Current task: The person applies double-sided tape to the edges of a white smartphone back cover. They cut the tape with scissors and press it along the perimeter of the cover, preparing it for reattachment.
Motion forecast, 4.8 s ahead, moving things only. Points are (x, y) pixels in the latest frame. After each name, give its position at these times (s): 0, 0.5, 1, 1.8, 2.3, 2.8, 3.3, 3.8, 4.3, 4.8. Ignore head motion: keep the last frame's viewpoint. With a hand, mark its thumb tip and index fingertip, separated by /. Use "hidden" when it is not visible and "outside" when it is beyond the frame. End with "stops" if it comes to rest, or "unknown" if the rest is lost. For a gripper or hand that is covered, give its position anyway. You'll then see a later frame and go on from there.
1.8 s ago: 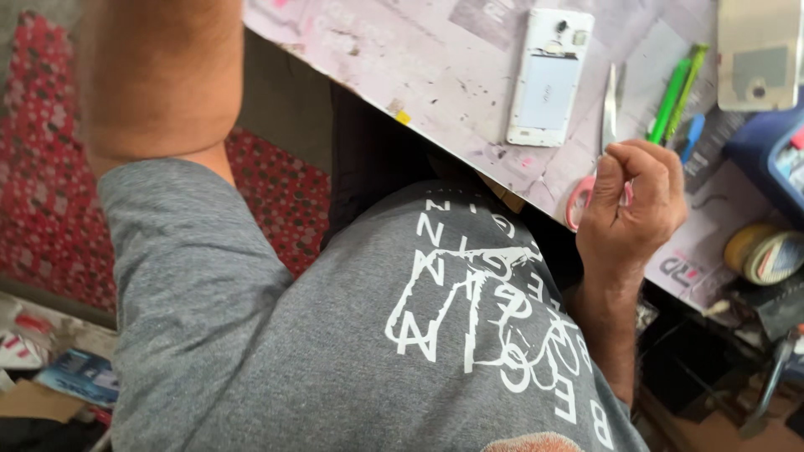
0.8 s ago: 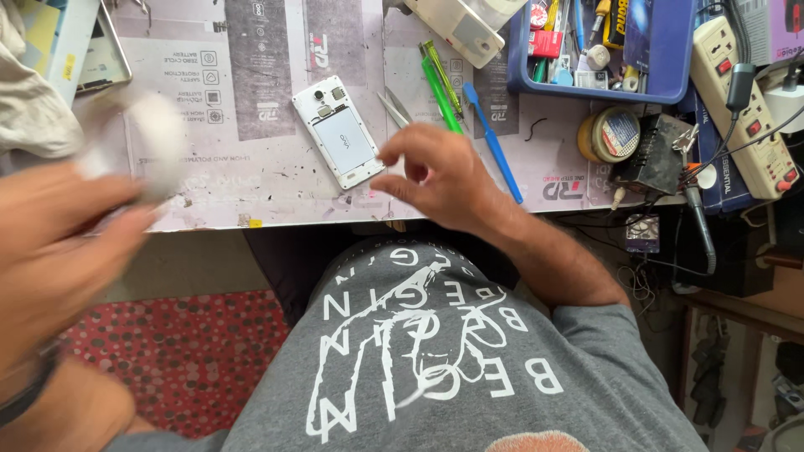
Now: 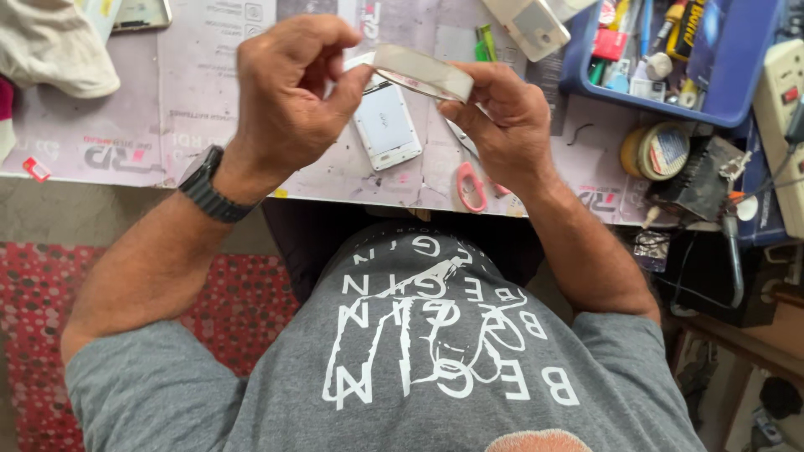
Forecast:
roll of clear tape: (422, 73) (420, 90) (432, 75) (457, 56) (434, 89) (432, 94) (433, 98) (447, 92) stops
left hand: (366, 67)/(352, 47) (405, 117)/(404, 47) (392, 90)/(388, 47) (420, 77)/(412, 66) (406, 62)/(404, 76) (389, 74)/(403, 82) (401, 73)/(399, 87) (410, 77)/(412, 91) (405, 81)/(410, 93) (413, 80)/(418, 93)
right hand: (445, 112)/(447, 77) (440, 115)/(441, 83) (433, 131)/(450, 101) (421, 111)/(445, 90) (426, 139)/(441, 112) (425, 142)/(442, 115) (425, 143)/(439, 114) (424, 136)/(447, 114) (420, 141)/(449, 120) (425, 144)/(453, 123)

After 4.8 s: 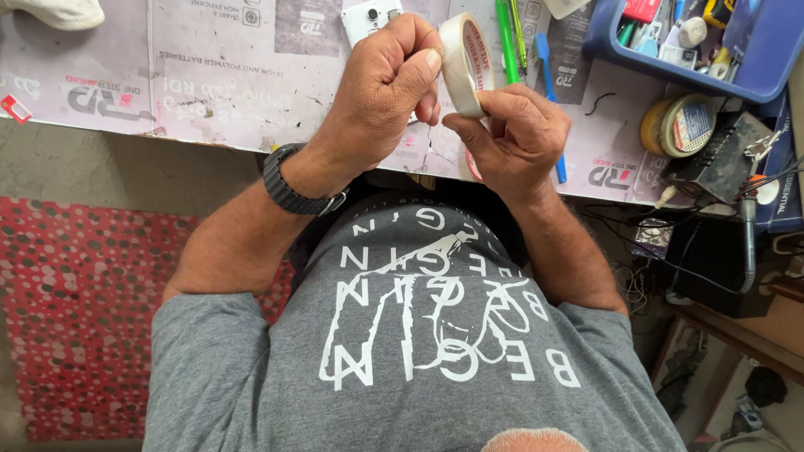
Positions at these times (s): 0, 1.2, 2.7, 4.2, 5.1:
roll of clear tape: (466, 65) (459, 87) outside (451, 99) (455, 98)
pink-handled scissors: (472, 161) (472, 161) (470, 108) (513, 73) (506, 68)
left hand: (435, 54)/(439, 69) (410, 61)/(403, 78) outside (221, 119)/(216, 127) (352, 63)/(327, 73)
right hand: (442, 125)/(474, 102) (485, 129)/(489, 96) (491, 157)/(470, 133) (484, 101)/(527, 53) (486, 93)/(523, 56)

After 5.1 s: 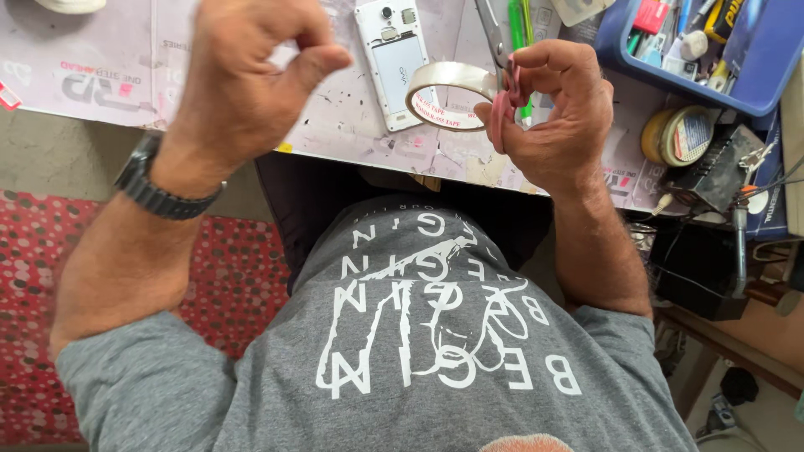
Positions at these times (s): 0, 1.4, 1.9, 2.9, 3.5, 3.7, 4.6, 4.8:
roll of clear tape: (452, 97) (449, 81) (454, 78) (463, 69) (458, 3) (456, 6) (471, 47) (472, 45)
pink-handled scissors: (505, 69) (451, 65) (450, 66) (480, 54) (443, 158) (442, 137) (445, 108) (445, 106)
left hand: (348, 55)/(321, 65) (415, 68)/(400, 84) (416, 68)/(403, 81) (422, 63)/(420, 79) (401, 5)/(400, 18) (398, 15)/(398, 28) (415, 47)/(419, 56) (416, 48)/(418, 57)
right hand: (484, 94)/(524, 56) (475, 92)/(494, 67) (477, 93)/(495, 71) (490, 83)/(511, 56) (460, 202)/(442, 181) (460, 183)/(439, 160) (460, 150)/(443, 131) (460, 150)/(444, 129)

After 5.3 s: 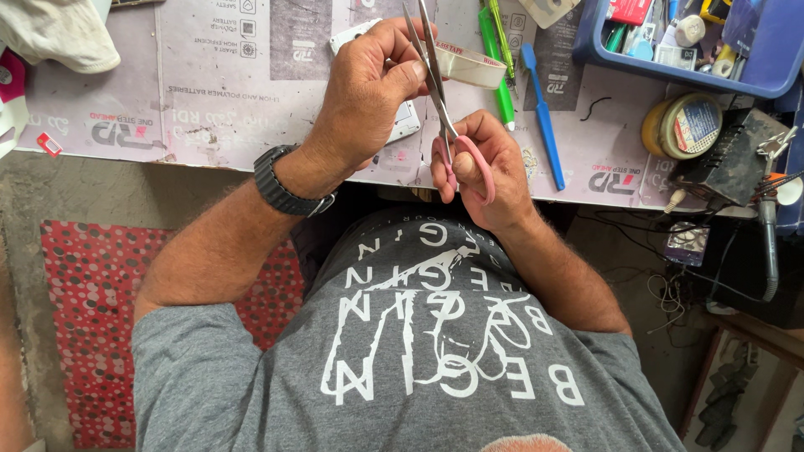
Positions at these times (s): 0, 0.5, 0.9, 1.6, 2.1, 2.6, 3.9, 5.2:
roll of clear tape: (465, 67) (467, 74) (482, 119) (532, 149) stops
pink-handled scissors: (446, 121) (448, 123) (528, 183) (571, 123) (641, 170) stops
left hand: (418, 68)/(420, 79) (421, 70)/(423, 81) (433, 101)/(447, 105) (464, 130)/(445, 125) (452, 150)/(467, 119) (446, 123)/(442, 96) (436, 117)/(430, 91) (399, 87)/(388, 67)
right hand: (466, 163)/(450, 141) (462, 160)/(452, 143) (532, 234)/(521, 175) (577, 158)/(583, 143) (470, 143)/(473, 135) (476, 134)/(492, 121) (462, 130)/(470, 119) (527, 93)/(547, 72)

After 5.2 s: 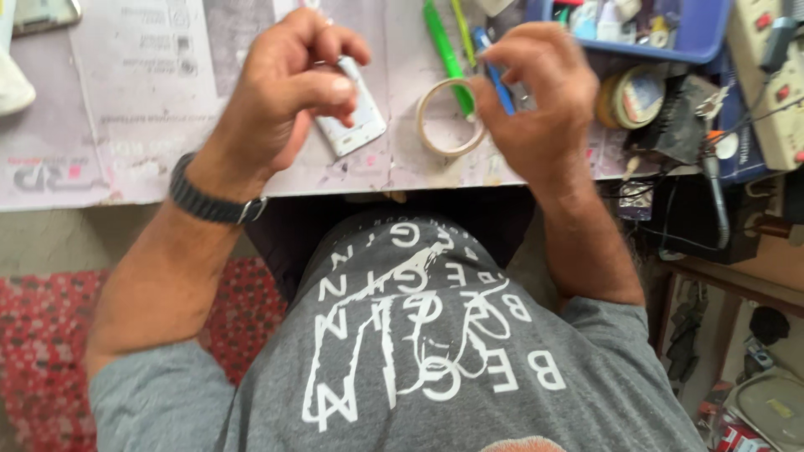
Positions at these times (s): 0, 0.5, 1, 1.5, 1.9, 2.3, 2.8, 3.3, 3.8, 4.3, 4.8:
white smartphone back cover: (498, 5) (496, 6) (514, 5) (431, 55) (371, 85) (363, 107) (354, 94) (352, 91) (382, 103) (390, 106) (396, 108)
left hand: (341, 86)/(327, 65) (369, 50)/(349, 31) (359, 45)/(339, 22) outside/(380, 24) (396, 41)/(396, 68) (407, 64)/(399, 60) (398, 51)/(424, 29) (379, 15)/(406, 10) (408, 38)/(408, 53) (428, 33)/(412, 51) (426, 35)/(424, 44)
right hand: (475, 81)/(493, 58) (523, 2)/outside outside (513, 19)/(529, 15) (430, 36)/outside (416, 48)/outside (434, 41)/outside (434, 80)/(436, 85) (432, 78)/(430, 91) (435, 75)/(427, 82) (432, 76)/(420, 80)

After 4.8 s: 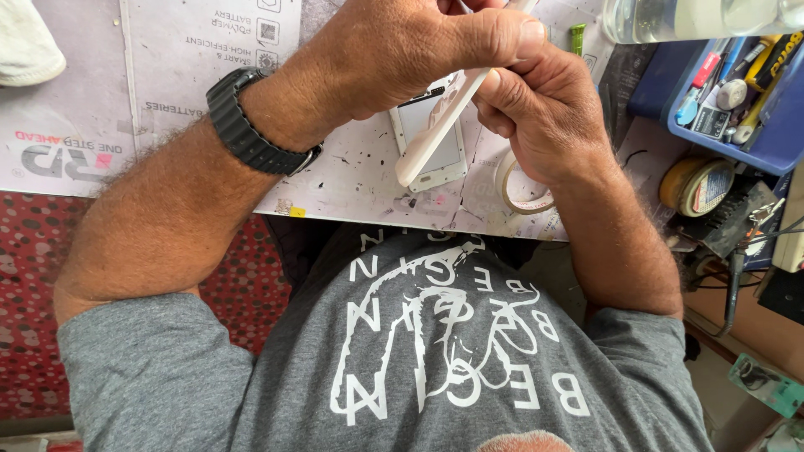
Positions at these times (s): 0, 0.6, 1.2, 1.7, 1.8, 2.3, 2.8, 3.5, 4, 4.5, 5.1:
white smartphone back cover: (452, 107) (451, 107) (453, 107) (461, 106) (461, 104) (456, 98) (457, 95) (441, 88) (444, 79) (465, 25) (459, 40)
left hand: (521, 41)/(504, 45) (509, 52)/(497, 31) (513, 47)/(497, 38) (520, 44)/(503, 30) (518, 41)/(504, 30) (522, 40)/(503, 49) (523, 30)/(510, 44) (501, 33)/(498, 38) (503, 36)/(472, 65) (487, 41)/(467, 7) (496, 48)/(466, 21)
right hand: (495, 79)/(476, 78) (485, 77)/(472, 81) (474, 71)/(469, 73) (476, 69)/(487, 68) (474, 72)/(492, 74) (477, 79)/(492, 85) (475, 80)/(501, 88) (504, 37)/outside unknown

